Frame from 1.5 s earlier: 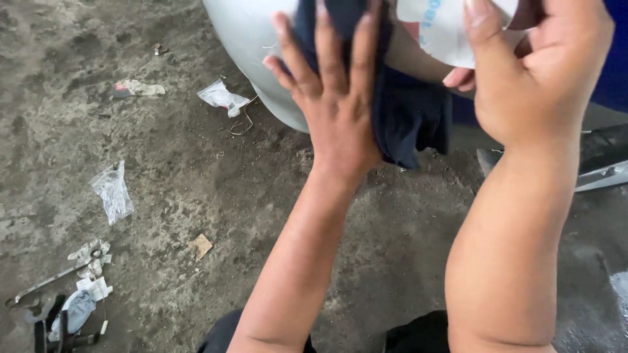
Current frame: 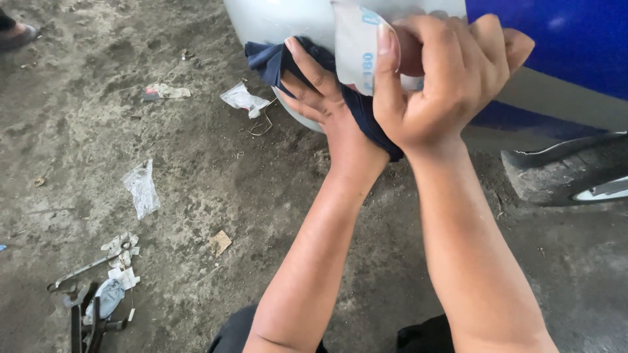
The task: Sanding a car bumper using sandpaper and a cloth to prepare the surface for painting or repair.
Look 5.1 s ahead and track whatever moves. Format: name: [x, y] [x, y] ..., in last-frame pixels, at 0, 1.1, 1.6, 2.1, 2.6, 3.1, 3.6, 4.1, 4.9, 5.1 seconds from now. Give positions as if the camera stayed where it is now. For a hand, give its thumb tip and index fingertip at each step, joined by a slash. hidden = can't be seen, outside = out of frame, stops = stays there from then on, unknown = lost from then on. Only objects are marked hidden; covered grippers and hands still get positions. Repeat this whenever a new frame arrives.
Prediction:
dark navy cloth: [329, 78] [330, 79] [332, 79] [337, 82] [365, 51] [350, 73] [332, 91] [337, 88] [356, 63] [334, 89]
white-backed maroon sandpaper disc: [363, 47] [372, 42] [384, 37] [408, 28] [453, 37] [411, 18] [376, 26] [391, 26] [457, 37] [361, 42]
left hand: [385, 75]/[326, 37] [382, 75]/[324, 38] [389, 75]/[330, 36] [384, 75]/[321, 40] [399, 65]/[382, 14] [396, 76]/[311, 35] [388, 76]/[291, 52] [383, 76]/[318, 39] [388, 74]/[336, 30] [381, 87]/[338, 52]
right hand: [402, 26]/[412, 21] [393, 22]/[418, 38] [408, 21]/[431, 36] [420, 21]/[440, 32] [478, 49]/[493, 42] [438, 17]/[452, 7] [357, 27]/[414, 22] [379, 13]/[424, 23] [466, 46]/[483, 46] [377, 29]/[402, 35]

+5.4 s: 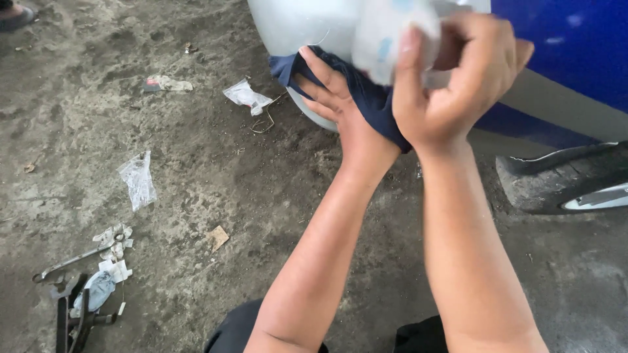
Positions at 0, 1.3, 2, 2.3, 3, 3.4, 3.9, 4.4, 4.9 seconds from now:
dark navy cloth: [350, 84] [350, 80] [351, 80] [354, 86] [357, 86] [349, 76] [354, 62] [338, 81] [341, 85]
white-backed maroon sandpaper disc: [394, 37] [353, 27] [352, 32] [339, 46] [335, 48] [344, 30] [396, 19] [344, 33] [336, 42]
left hand: [393, 82]/[332, 45] [384, 82]/[314, 53] [382, 85]/[338, 44] [383, 82]/[329, 46] [389, 90]/[334, 50] [380, 78]/[325, 45] [399, 68]/[330, 27] [371, 69]/[297, 55] [379, 69]/[303, 49]
right hand: [413, 33]/[432, 37] [382, 26]/[380, 22] [378, 32]/[380, 32] [376, 48]/[374, 45] [372, 47]/[373, 46] [368, 42]/[372, 42] [404, 22]/[422, 29] [379, 37]/[381, 32] [381, 55]/[367, 38]

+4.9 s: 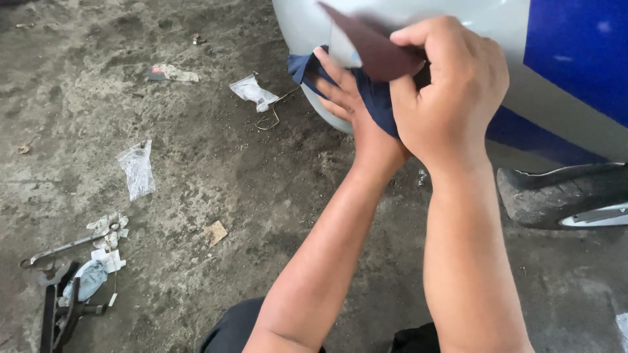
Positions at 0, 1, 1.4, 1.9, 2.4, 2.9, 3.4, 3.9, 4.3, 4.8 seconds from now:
dark navy cloth: [365, 88] [362, 84] [364, 71] [383, 85] [391, 75] [421, 82] [433, 94] [445, 78] stops
white-backed maroon sandpaper disc: [371, 45] [399, 34] [414, 31] [435, 17] [557, 28] [616, 42] [590, 47] [618, 28] [597, 22] [571, 29]
left hand: [405, 75]/[329, 50] [406, 66]/[316, 54] [403, 76]/[350, 39] [424, 77]/[386, 33] [409, 49]/outside [440, 47]/outside [455, 80]/[422, 1] [481, 111]/[465, 35] [454, 97]/[466, 34] [455, 93]/[469, 29]
right hand: [415, 61]/[404, 44] [438, 31]/[440, 41] [434, 38]/[442, 34] [466, 33]/[472, 22] [585, 31]/[622, 42] outside/[627, 28] [593, 49]/[602, 33] outside outside [613, 22]/outside

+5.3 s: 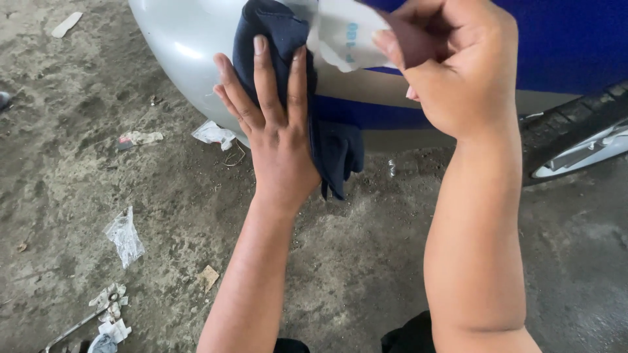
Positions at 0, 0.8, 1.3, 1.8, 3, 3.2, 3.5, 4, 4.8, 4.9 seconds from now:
dark navy cloth: [309, 98] [310, 100] [312, 99] [312, 93] [222, 6] [218, 11] [248, 24] [242, 35] [239, 37] [237, 34]
white-backed maroon sandpaper disc: [365, 35] [368, 27] [345, 37] [377, 22] outside outside outside outside outside outside
left hand: [330, 104]/[298, 52] [309, 104]/[300, 55] [308, 98]/[304, 53] [337, 101]/[302, 46] outside outside outside outside outside outside
right hand: [393, 17]/[404, 14] [381, 7]/[399, 5] [367, 12]/[386, 1] outside outside outside outside outside outside outside

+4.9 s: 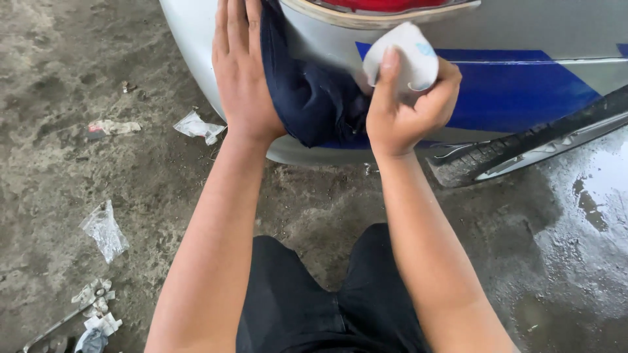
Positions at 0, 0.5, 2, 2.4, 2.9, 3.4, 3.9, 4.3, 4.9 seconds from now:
dark navy cloth: [304, 86] [302, 87] [335, 56] [350, 61] [339, 60] [344, 57] [344, 56] [356, 55] [385, 62]
white-backed maroon sandpaper disc: [400, 59] [380, 76] [428, 55] [455, 53] [473, 56] [476, 55] [488, 57] [440, 73] [475, 65]
left hand: [301, 49]/outside [301, 45]/outside [366, 46]/outside [373, 57]/outside [361, 39]/outside [369, 33]/outside [369, 29]/outside [378, 34]/outside [387, 49]/outside
right hand: [392, 59]/[420, 67] [388, 63]/[409, 78] [423, 47]/[451, 51] [460, 46]/[476, 50] [460, 52]/[479, 57] [460, 58]/[473, 69] [469, 63]/[485, 69] [457, 68]/[475, 73] [479, 66]/[478, 76]

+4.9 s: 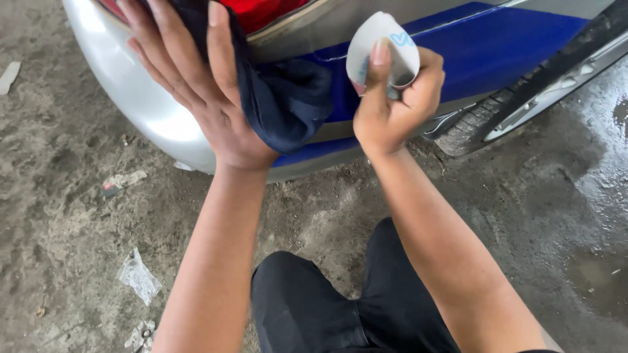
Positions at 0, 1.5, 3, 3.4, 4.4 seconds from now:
dark navy cloth: [265, 88] [407, 3] outside outside [395, 67]
white-backed maroon sandpaper disc: [383, 53] [515, 13] outside [617, 24] [574, 32]
left hand: [263, 74]/[219, 15] [444, 9]/outside outside outside [414, 112]/[377, 41]
right hand: [382, 55]/[395, 62] [516, 44]/[530, 35] [601, 49]/[614, 46] [591, 49]/[602, 46] [569, 39]/[602, 31]

